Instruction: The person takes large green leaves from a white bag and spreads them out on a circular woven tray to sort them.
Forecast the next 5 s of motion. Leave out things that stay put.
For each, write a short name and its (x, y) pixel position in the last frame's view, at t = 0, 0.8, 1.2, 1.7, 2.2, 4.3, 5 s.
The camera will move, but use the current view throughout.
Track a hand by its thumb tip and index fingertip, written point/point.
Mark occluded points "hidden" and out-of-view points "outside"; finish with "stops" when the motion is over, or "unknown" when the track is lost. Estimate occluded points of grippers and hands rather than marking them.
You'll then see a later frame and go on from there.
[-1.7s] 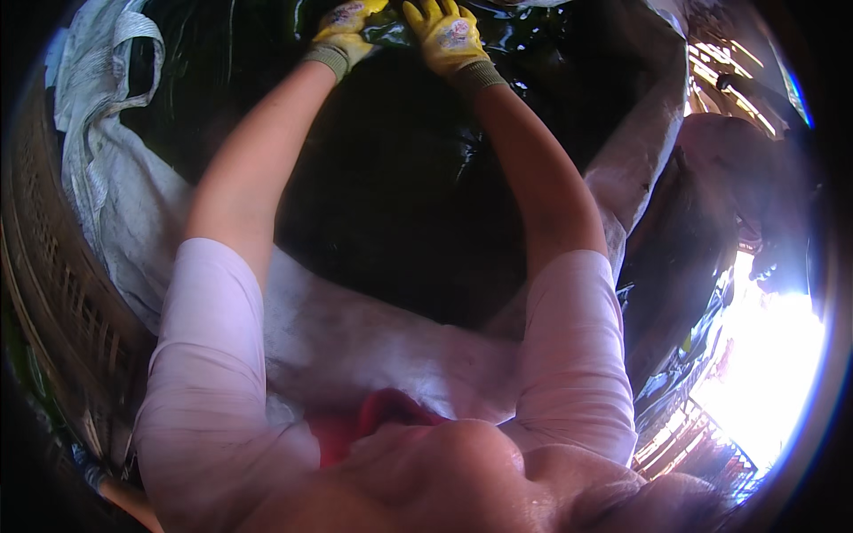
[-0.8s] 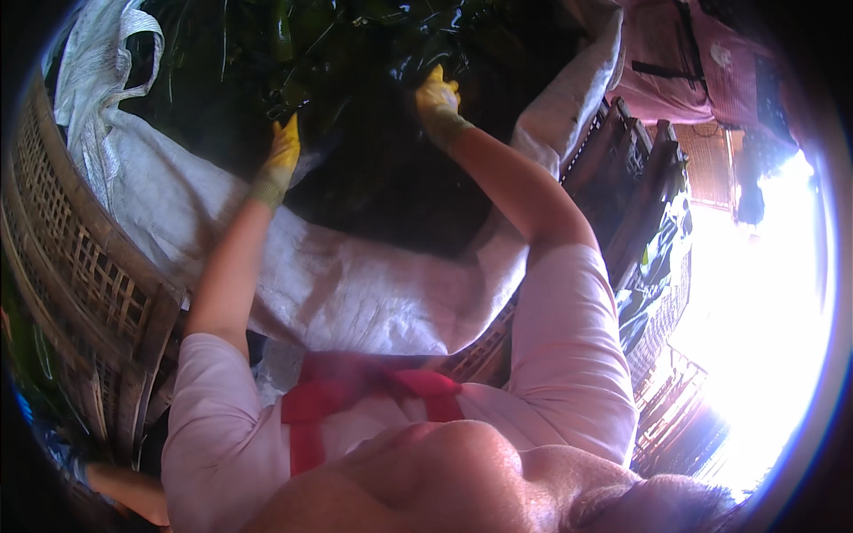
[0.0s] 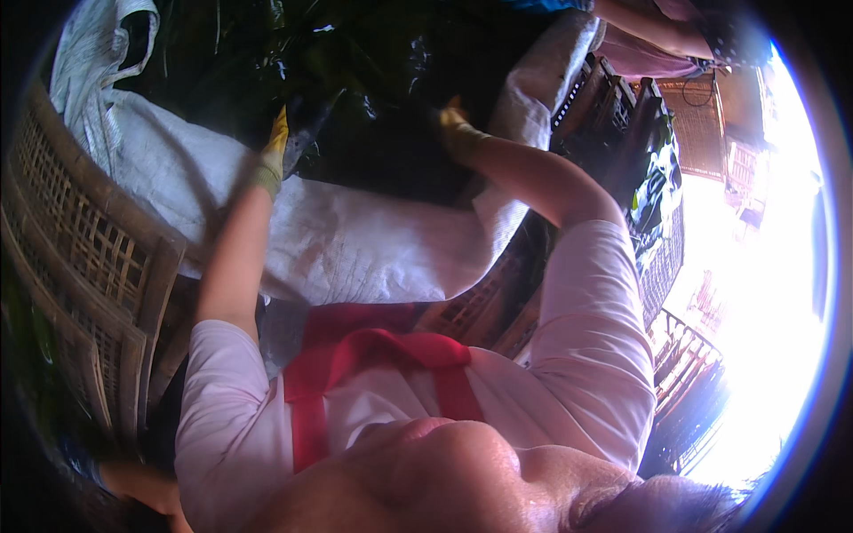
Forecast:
bunch of green leaves: (320, 113) (320, 106) (550, 142) (588, 220) (617, 251) stops
bunch of green leaves: hidden hidden hidden hidden hidden (621, 213) (575, 241)
left hand: (292, 125)/(325, 115) (316, 144)/(322, 119) (613, 278)/(612, 261) (354, 84)/(356, 56) (327, 164)/(327, 157) (689, 387)/(711, 362) (558, 326)/(575, 312)
right hand: (430, 129)/(421, 116) (372, 131)/(364, 123) (657, 330)/(659, 299) (624, 285)/(653, 269) (397, 181)/(390, 171) (683, 444)/(704, 424) (603, 333)/(626, 324)

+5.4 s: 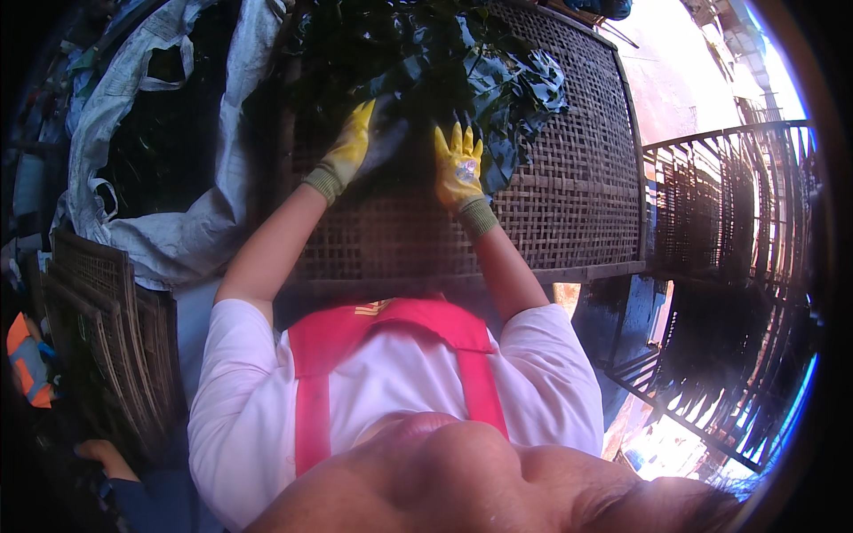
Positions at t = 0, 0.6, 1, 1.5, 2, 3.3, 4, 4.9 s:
large green leaf: hidden (389, 155) (341, 159) (438, 207) (612, 251) hidden (635, 238) (635, 238)
large green leaf: hidden hidden hidden hidden hidden (497, 125) (568, 171) (617, 181)
left hand: (391, 123)/(393, 104) (406, 135)/(410, 121) (273, 145)/(291, 116) (372, 133)/(392, 117) (573, 225)/(582, 214) (478, 175)/(472, 148) (564, 181)/(571, 165) (622, 173)/(622, 158)
right hand: (442, 165)/(439, 127) (422, 156)/(436, 118) (430, 170)/(444, 137) (490, 208)/(493, 184) (637, 245)/(632, 229) (530, 90)/(522, 82) (607, 220)/(603, 195) (637, 183)/(642, 163)

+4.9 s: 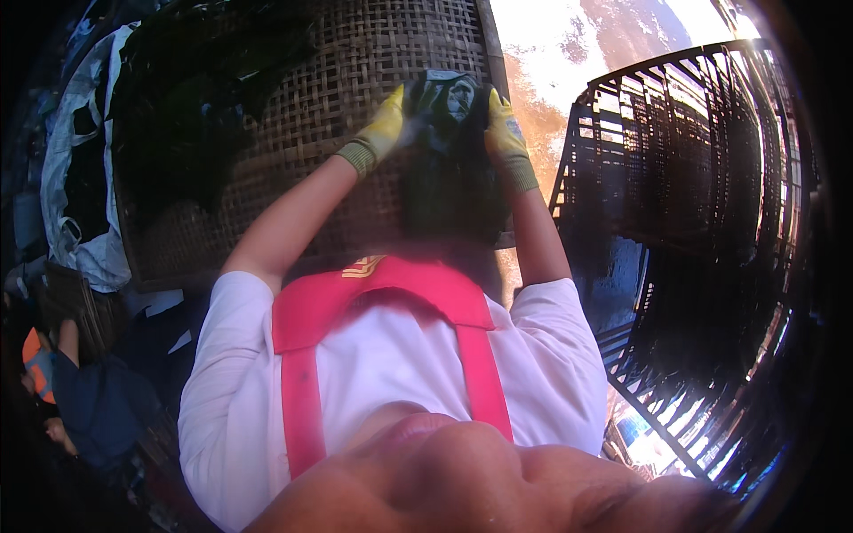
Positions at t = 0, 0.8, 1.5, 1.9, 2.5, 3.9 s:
large green leaf: hidden (260, 49) (272, 41) (340, 122) (335, 141) (357, 205)
left hand: (424, 107)/(427, 86) (240, 80)/(239, 67) (247, 76)/(251, 42) (309, 112)/(321, 79) (301, 123)/(320, 102) (329, 209)/(329, 180)
right hand: (485, 116)/(494, 84) (310, 56)/(292, 32) (307, 24)/(278, 10) (409, 145)/(401, 116) (353, 169)/(374, 133) (400, 212)/(406, 184)

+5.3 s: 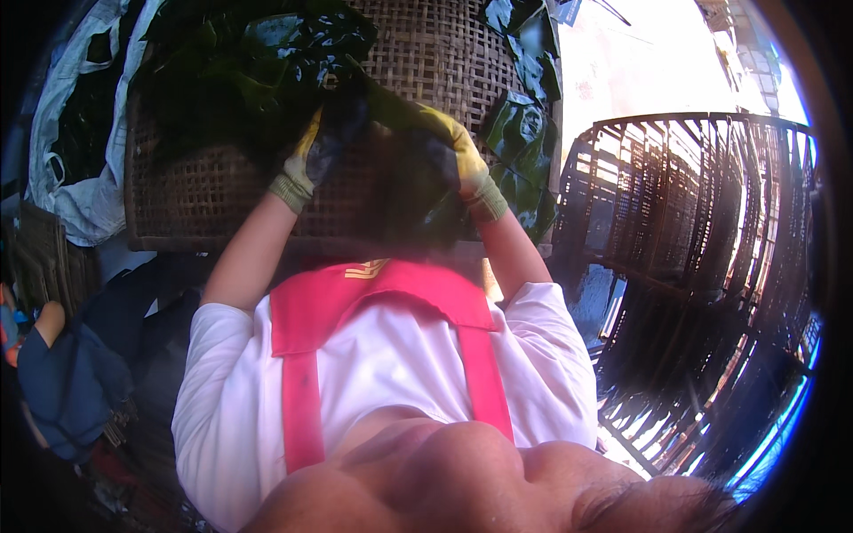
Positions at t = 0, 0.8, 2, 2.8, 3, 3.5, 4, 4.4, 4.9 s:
large green leaf: (386, 109) (445, 130) (451, 118) stops
large green leaf: hidden hidden (257, 109) (314, 139) (319, 180) (320, 191) stops
large green leaf: hidden hidden hidden hidden hidden hidden hidden (302, 83) (269, 95)
left hand: (340, 105)/(360, 92) (399, 111)/(417, 94) (204, 151)/(199, 122) (273, 154)/(287, 133) (269, 193)/(284, 168) (287, 215)/(302, 192) (282, 229)/(276, 199) (253, 209)/(251, 176) (248, 149)/(263, 126)
right hand: (425, 144)/(410, 119) (482, 127)/(482, 104) (283, 87)/(271, 69) (363, 153)/(370, 119) (363, 168)/(361, 150) (328, 178)/(326, 157) (358, 156)/(343, 124) (304, 52)/(294, 42) (282, 86)/(267, 79)

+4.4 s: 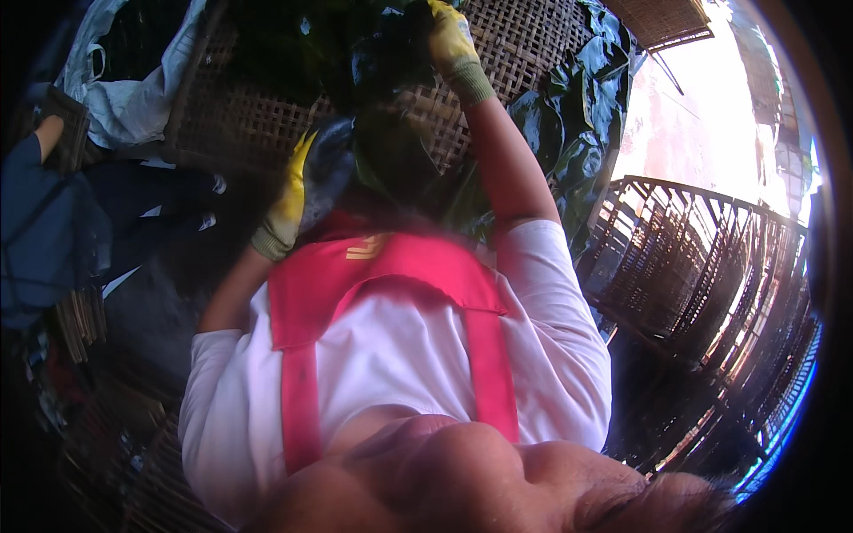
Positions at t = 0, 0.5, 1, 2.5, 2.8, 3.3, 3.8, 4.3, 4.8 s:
large green leaf: (393, 53) (367, 52) (386, 103) (451, 101) (453, 100) (460, 95) stops
large green leaf: hidden hidden hidden hidden hidden (424, 17) (398, 68) (453, 90) (487, 70)
left hand: (336, 154)/(340, 121) (344, 95)/(364, 79) (339, 86)/(360, 66) (404, 73)/(419, 64) (392, 77)/(398, 56) (313, 54)/(335, 39) (398, 46)/(421, 40) (465, 82)/(485, 89) (484, 48)/(498, 43)
right hand: (421, 26)/(413, 13) (399, 48)/(386, 37) (431, 117)/(437, 77) (508, 111)/(510, 89) (513, 110)/(527, 82) outside (422, 98)/(417, 61) (509, 79)/(505, 57) (560, 62)/(556, 43)

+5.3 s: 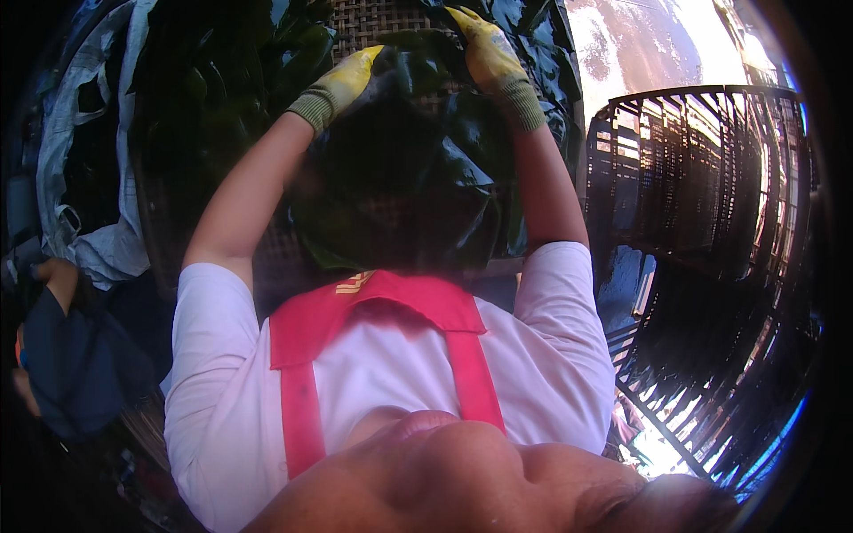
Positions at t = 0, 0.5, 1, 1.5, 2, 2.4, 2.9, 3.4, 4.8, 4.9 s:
woven bamboo tray: (360, 87) (360, 87) (360, 87) (360, 87) (360, 87) (360, 87) (360, 87) (377, 106) (382, 100) (385, 102)
bunch of green leaves: (220, 93) (220, 93) (220, 93) (220, 93) (220, 93) (220, 93) (220, 93) (259, 30) (218, 33) (217, 43)
large green leaf: (546, 220) (546, 220) (546, 220) (546, 220) (546, 220) (546, 220) (546, 220) (560, 230) (587, 239) (587, 240)
large green leaf: (557, 127) (557, 127) (557, 127) (557, 127) (557, 127) (557, 127) (557, 127) (563, 148) (592, 154) (591, 157)
large green leaf: (473, 233) (473, 233) (473, 233) (473, 233) (473, 233) (473, 233) (473, 233) (483, 230) (511, 237) (508, 241)
large green leaf: (492, 129) (492, 129) (492, 129) (492, 129) (492, 129) (492, 129) (492, 134) (491, 139) (534, 153) (534, 156)
large green leaf: (340, 233) (340, 233) (340, 233) (340, 233) (340, 233) (340, 233) (340, 233) (361, 225) (379, 216) (380, 219)
large green leaf: (400, 149) (400, 149) (400, 149) (400, 149) (400, 149) (400, 149) (400, 149) (417, 146) (423, 131) (422, 136)
large green leaf: (413, 64) (324, 64) (315, 29) (423, 67) (423, 67) (423, 67) (423, 67) hidden (513, 65) (513, 68)
large green leaf: hidden hidden (222, 153) (245, 199) (210, 225) (216, 200) (216, 200) (218, 208) (229, 201) (231, 203)
left hand: (376, 61)/(388, 52) (224, 142)/(223, 115) (186, 182)/(185, 142) (204, 203)/(228, 181) (165, 233)/(163, 208) (180, 238)/(161, 225) (146, 200)/(151, 192) (143, 197)/(158, 200) (147, 195)/(157, 186) (149, 192)/(159, 182)
right hand: (459, 36)/(442, 18) (345, 51)/(321, 33) (255, 46)/(247, 35) (285, 241)/(274, 227) (266, 215)/(244, 173) (202, 110)/(187, 86) (479, 126)/(507, 94) (599, 167)/(590, 178) (630, 187)/(613, 202) (631, 192)/(614, 206)

